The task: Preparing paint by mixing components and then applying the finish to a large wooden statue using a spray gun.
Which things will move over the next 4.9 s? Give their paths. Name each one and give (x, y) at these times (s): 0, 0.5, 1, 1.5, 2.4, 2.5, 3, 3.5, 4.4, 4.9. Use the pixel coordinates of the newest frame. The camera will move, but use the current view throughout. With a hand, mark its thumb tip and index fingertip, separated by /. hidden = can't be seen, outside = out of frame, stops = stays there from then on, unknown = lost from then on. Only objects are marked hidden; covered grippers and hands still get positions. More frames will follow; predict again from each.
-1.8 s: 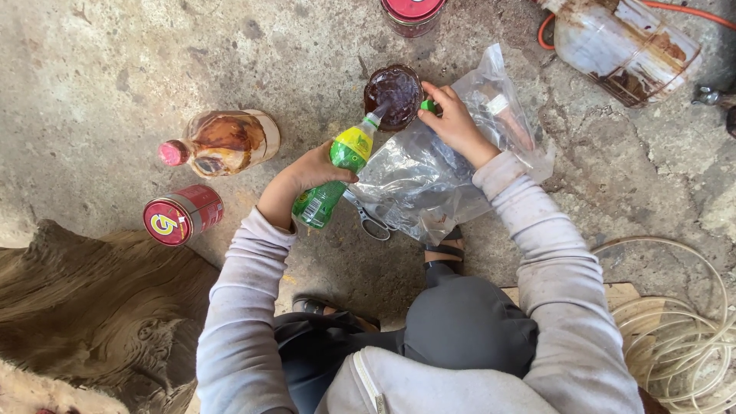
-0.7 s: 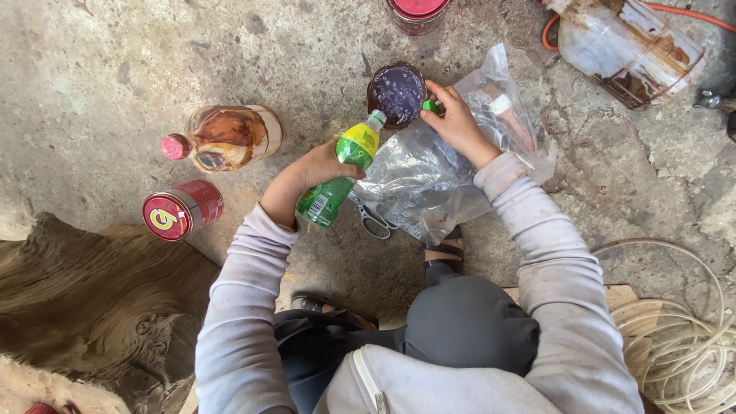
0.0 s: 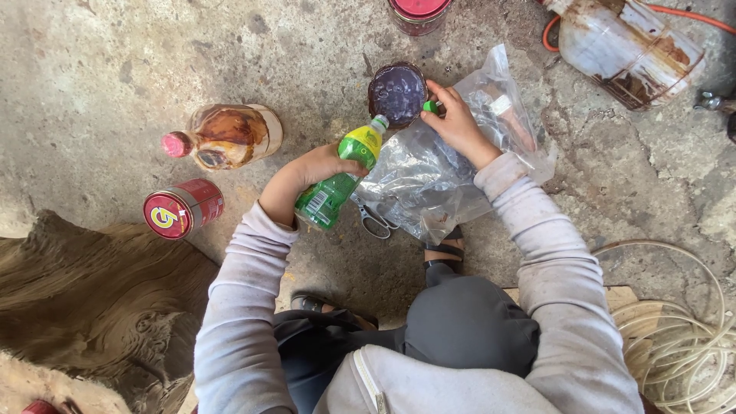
green plastic bottle with yellow label: (343, 170) (356, 158) (343, 195) (323, 219) (329, 224) (331, 212) (299, 208) stops
green bottle cap: (430, 107) (435, 104) (375, 189) (346, 208) (319, 232) (313, 234) (280, 226) stops
thin brown paintbrush: hidden hidden hidden hidden outside outside outside outside (439, 82) (430, 73)
dark paint mixing cup: (398, 94) (398, 94) (398, 94) (398, 94) (398, 94) (398, 94) (398, 94) (398, 94) (398, 94) (411, 80)
left hand: (368, 180)/(358, 168) (372, 183)/(360, 136) (343, 217)/(344, 173) (327, 241)/(316, 199) (335, 247)/(309, 223) (335, 234)/(307, 210) outside outside (386, 116)/(367, 104) (402, 108)/(379, 89)
right hand: (422, 114)/(427, 81) (427, 113)/(433, 79) (383, 193)/(369, 184) (349, 216)/(345, 195) (325, 247)/(316, 220) (314, 243)/(316, 222) (296, 244)/(269, 225) (270, 317)/(244, 304) (434, 90)/(437, 81) (419, 81)/(420, 74)

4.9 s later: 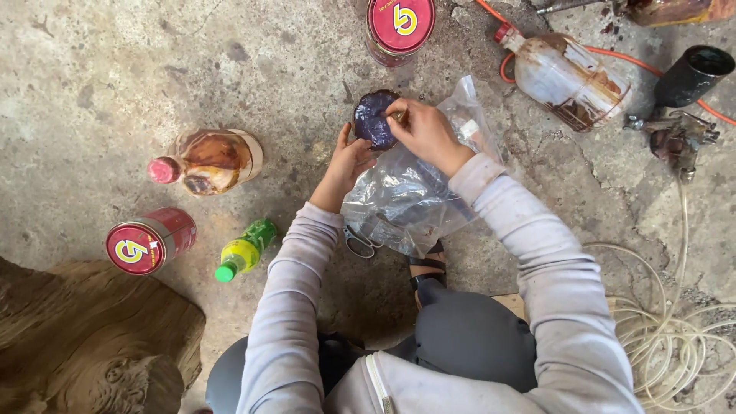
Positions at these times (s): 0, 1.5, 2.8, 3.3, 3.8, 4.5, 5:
thin brown paintbrush: (397, 116) (359, 136) (356, 140) (359, 134) (354, 130) (351, 124) (343, 128)
dark paint mixing cup: (377, 120) (356, 131) (354, 140) (348, 139) (343, 137) (338, 133) (336, 129)
left hand: (369, 143)/(347, 125) (350, 157)/(333, 137) (336, 150)/(325, 138) (330, 149)/(320, 132) (322, 150)/(315, 132) (321, 148)/(305, 131) (322, 149)/(308, 131)
right hand: (388, 122)/(388, 116) (362, 143)/(358, 137) (355, 147)/(352, 141) (358, 145)/(356, 139) (353, 138)/(354, 132) (349, 132)/(349, 131) (343, 132)/(338, 125)

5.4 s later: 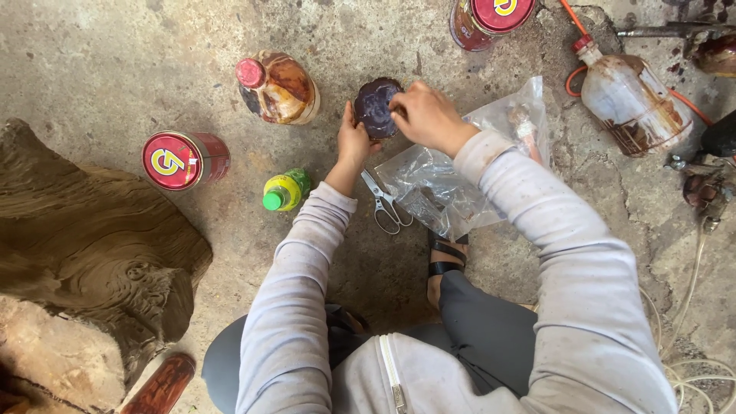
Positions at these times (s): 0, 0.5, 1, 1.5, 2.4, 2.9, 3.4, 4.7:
thin brown paintbrush: (397, 109) (395, 104) (403, 87) (407, 81) (383, 87) (434, 83) (478, 104) (412, 129)
brown-stained large plastic bottle: (281, 89) (281, 89) (281, 89) (281, 86) (282, 124) (280, 127) (296, 127) (295, 124)
red bottle cap: (250, 72) (250, 72) (250, 72) (250, 70) (375, 99) stops
left hand: (358, 123)/(345, 103) (358, 125)/(346, 103) (346, 127)/(328, 99) (279, 114)/(261, 105) (351, 102)/(340, 104) (348, 106)/(341, 107) stops
right hand: (395, 112)/(396, 109) (388, 114)/(389, 107) (395, 96)/(397, 94) (408, 72)/(411, 75) (369, 107)/(371, 93) (388, 114)/(368, 84) (465, 101)/(466, 105) (401, 126)/(404, 125)

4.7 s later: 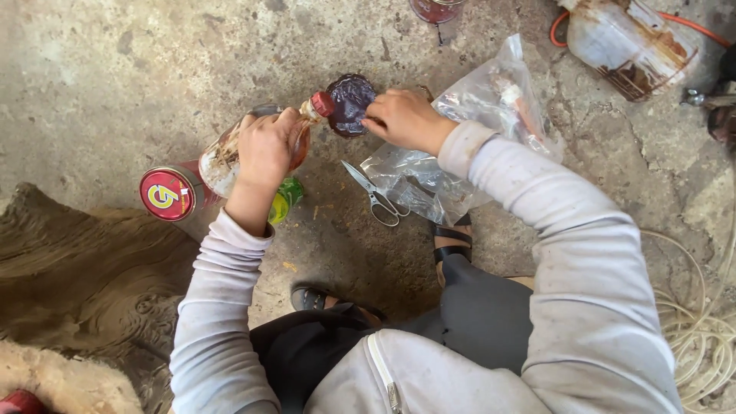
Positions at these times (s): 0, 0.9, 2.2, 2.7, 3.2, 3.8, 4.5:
thin brown paintbrush: (379, 122) (366, 105) hidden hidden (433, 80) stops
brown-stained large plastic bottle: (255, 147) (247, 154) (251, 147) (253, 147) (248, 154) (236, 156) (232, 160)
red bottle cap: (322, 103) (315, 102) (335, 109) (348, 112) (373, 79) (375, 84) (371, 85)
right hand: (367, 121)/(371, 119) (356, 102)/(364, 106) (336, 116)/(336, 95) (349, 125)/(328, 90) (378, 81)/(361, 67) (381, 89)/(365, 70) (381, 89)/(360, 73)

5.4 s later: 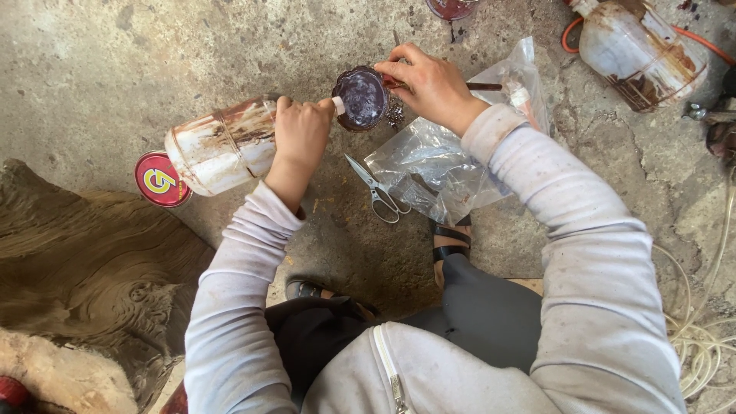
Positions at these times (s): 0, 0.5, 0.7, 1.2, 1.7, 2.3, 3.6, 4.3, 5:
thin brown paintbrush: (455, 85) (413, 83) (404, 113) (427, 117) hidden hidden hidden hidden (385, 71)
brown-stained large plastic bottle: (237, 144) (286, 106) (293, 109) (263, 135) (239, 110) (212, 93) stops
red bottle cap: (390, 79) (394, 81) (377, 110) (323, 138) (189, 95) (146, 88) stops
left hand: (314, 116)/(312, 117) (305, 147)/(289, 145) (302, 160)/(290, 160) (302, 152)/(289, 141) (201, 109)/(201, 105) (198, 128)/(134, 107) (198, 126)/(133, 106) (197, 103)/(134, 81) (213, 120)/(150, 99)
right hand: (398, 86)/(379, 67) (387, 95)/(388, 67) (370, 128)/(368, 94) (320, 153)/(332, 121) (359, 94)/(365, 97) (353, 107)/(357, 103) (353, 96)/(359, 91) (356, 79)/(361, 76) (370, 72)/(373, 75)

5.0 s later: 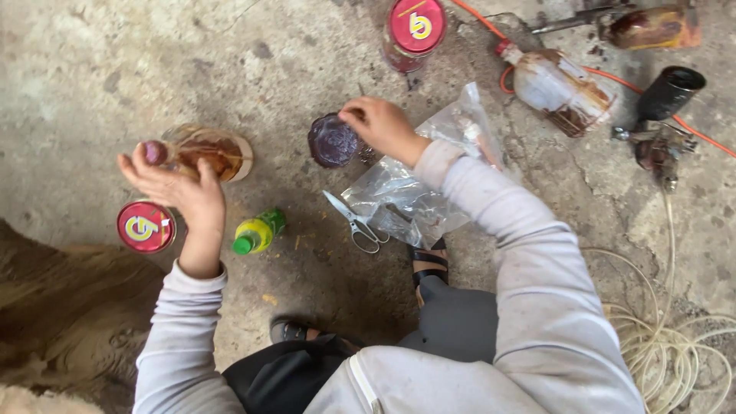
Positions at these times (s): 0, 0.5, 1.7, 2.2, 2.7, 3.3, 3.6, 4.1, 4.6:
thin brown paintbrush: (357, 114) (413, 112) (391, 131) stops
spray gun with amber-stained cup: (615, 24) (615, 24) (608, 43) (582, 20) (490, 18) outside outside outside (490, 31)
left hand: (200, 162)/(142, 144) (243, 156)/(200, 137) (247, 171)/(221, 140) (251, 167)/(229, 139) (239, 179)/(206, 147) (243, 182)/(217, 155) stops
right hand: (344, 113)/(346, 116) (417, 146)/(415, 137) (568, 36)/(567, 35) (525, 46)/(528, 56) (456, 59)/(449, 46) (480, 19)/(481, 3) outside (481, 8)/outside (473, 50)/(465, 30)

